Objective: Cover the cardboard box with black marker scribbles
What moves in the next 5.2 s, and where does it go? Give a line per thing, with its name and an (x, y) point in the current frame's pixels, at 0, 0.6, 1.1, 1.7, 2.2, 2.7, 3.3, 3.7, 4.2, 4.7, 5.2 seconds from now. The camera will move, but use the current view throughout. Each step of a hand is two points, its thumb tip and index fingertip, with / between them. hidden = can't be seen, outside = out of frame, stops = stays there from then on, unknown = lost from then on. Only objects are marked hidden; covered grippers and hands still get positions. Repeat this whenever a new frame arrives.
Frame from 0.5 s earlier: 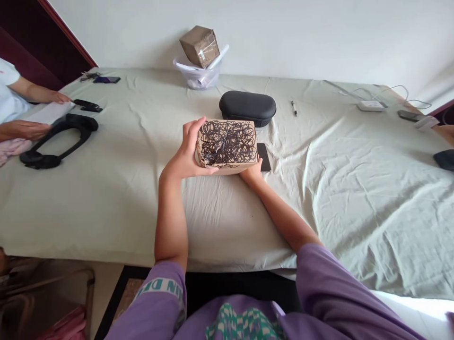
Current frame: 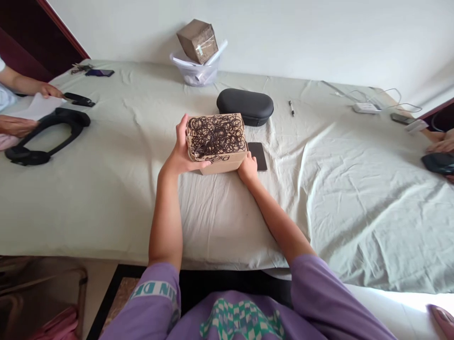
cardboard box with black scribbles: (217, 143) (218, 146) (224, 148) (225, 149) (242, 168) (239, 171) (217, 145) (201, 142) (213, 146) stops
thick black marker: hidden (250, 152) (258, 151) (273, 150) (287, 168) (274, 173) (309, 163) (248, 161) (265, 150) (241, 174) (237, 168)
black marker cap: hidden hidden hidden hidden hidden hidden hidden (242, 158) (250, 138) (198, 159) (210, 168)
left hand: (209, 168)/(184, 113) (213, 175)/(188, 142) (218, 180)/(195, 146) (218, 180)/(196, 147) (227, 197)/(215, 156) (228, 196)/(216, 158) (213, 181)/(192, 148) (198, 170)/(178, 141) (190, 174)/(174, 142) (190, 162)/(191, 159) (201, 169)/(202, 165)
right hand: (240, 157)/(238, 152) (250, 154)/(248, 154) (246, 163)/(247, 163) (282, 149)/(274, 137) (269, 151)/(259, 143) (256, 163)/(252, 166) (302, 139)/(286, 143) (246, 163)/(243, 150) (253, 148)/(255, 131) (226, 168)/(215, 154) (228, 162)/(223, 167)

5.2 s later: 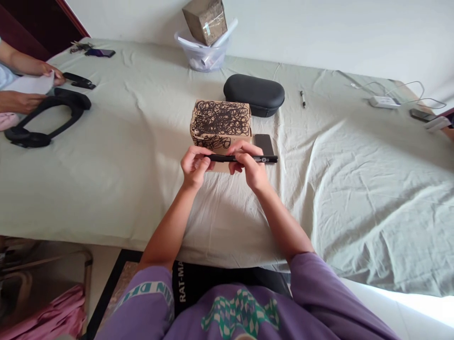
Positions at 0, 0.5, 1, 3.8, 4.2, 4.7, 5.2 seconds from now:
cardboard box with black scribbles: (221, 132) (221, 132) (221, 132) hidden hidden hidden (231, 140)
thick black marker: (245, 159) (253, 154) (247, 146) hidden hidden hidden hidden
black marker cap: (216, 158) (228, 162) hidden hidden hidden hidden hidden
black smartphone: (265, 147) (265, 147) (265, 147) (305, 127) (208, 184) (216, 179) hidden
left hand: (207, 158)/(208, 154) (230, 172)/(221, 154) (260, 209)/(258, 206) unknown
right hand: (237, 152)/(231, 156) (244, 146)/(244, 149) (254, 156)/(243, 147) (318, 122)/(282, 115) (223, 162)/(191, 171) (237, 150)/(198, 163) unknown

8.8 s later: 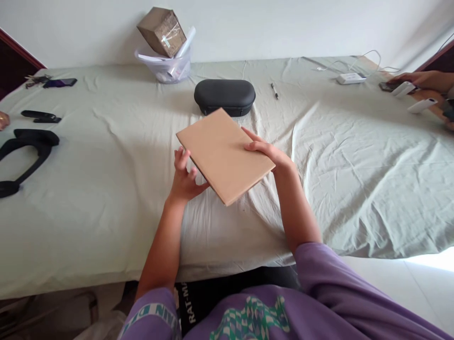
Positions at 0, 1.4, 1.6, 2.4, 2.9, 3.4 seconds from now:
cardboard box with black scribbles: (225, 156) (214, 193) (235, 147) (220, 152) (223, 152) (217, 158)
right hand: (247, 145)/(240, 126) (259, 172)/(229, 115) (257, 174)/(282, 85) (258, 168)/(244, 102) (254, 167)/(245, 104) (247, 176)/(235, 112)

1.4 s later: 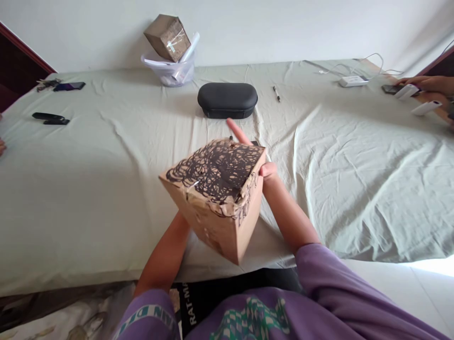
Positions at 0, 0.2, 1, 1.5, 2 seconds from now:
cardboard box with black scribbles: (216, 194) (238, 148) (223, 153) (225, 153) (220, 159)
right hand: (261, 173)/(232, 117) (259, 174)/(284, 89) (260, 169)/(246, 105) (256, 168)/(247, 106) (249, 177)/(238, 115)

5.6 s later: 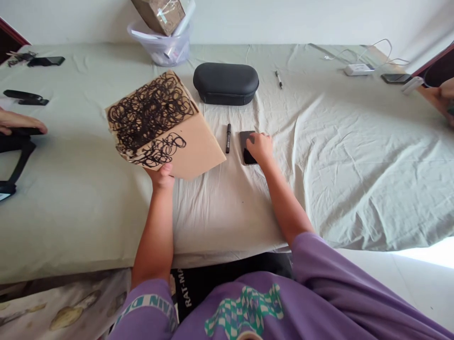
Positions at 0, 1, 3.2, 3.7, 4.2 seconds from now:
cardboard box with black scribbles: (165, 127) (175, 131) (223, 157) (203, 143) (184, 130)
thick black marker: (228, 138) (244, 130) (288, 160) (288, 150) (296, 121)
left hand: (172, 167)/(161, 134) (182, 166)/(150, 132) (223, 194)/(191, 148) unknown
right hand: (248, 141)/(246, 136) (242, 131)/(238, 124) (238, 154)/(248, 157) (242, 144)/(246, 150) (279, 97)/(264, 98)

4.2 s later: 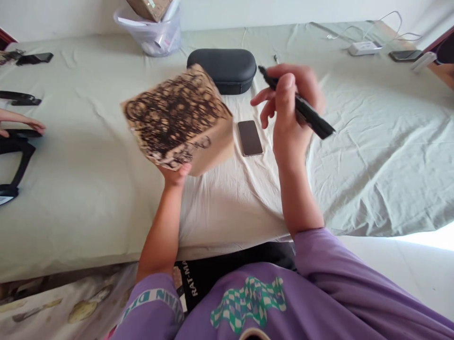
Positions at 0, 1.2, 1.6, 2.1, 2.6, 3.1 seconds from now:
thick black marker: (297, 102) (208, 154) (304, 100) (272, 113) (239, 134) (229, 141)
black marker cap: hidden hidden (257, 172) (226, 154) (223, 152) (215, 155)
left hand: (190, 168)/(160, 132) (203, 166)/(196, 154) (247, 181)/(252, 166) (223, 156)/(226, 154) (219, 155)/(218, 152) (219, 160)/(211, 152)
right hand: (277, 75)/(261, 78) (202, 155)/(195, 154) (298, 83)/(291, 91) (253, 113)/(254, 112) (227, 144)/(229, 147) (219, 147)/(234, 154)

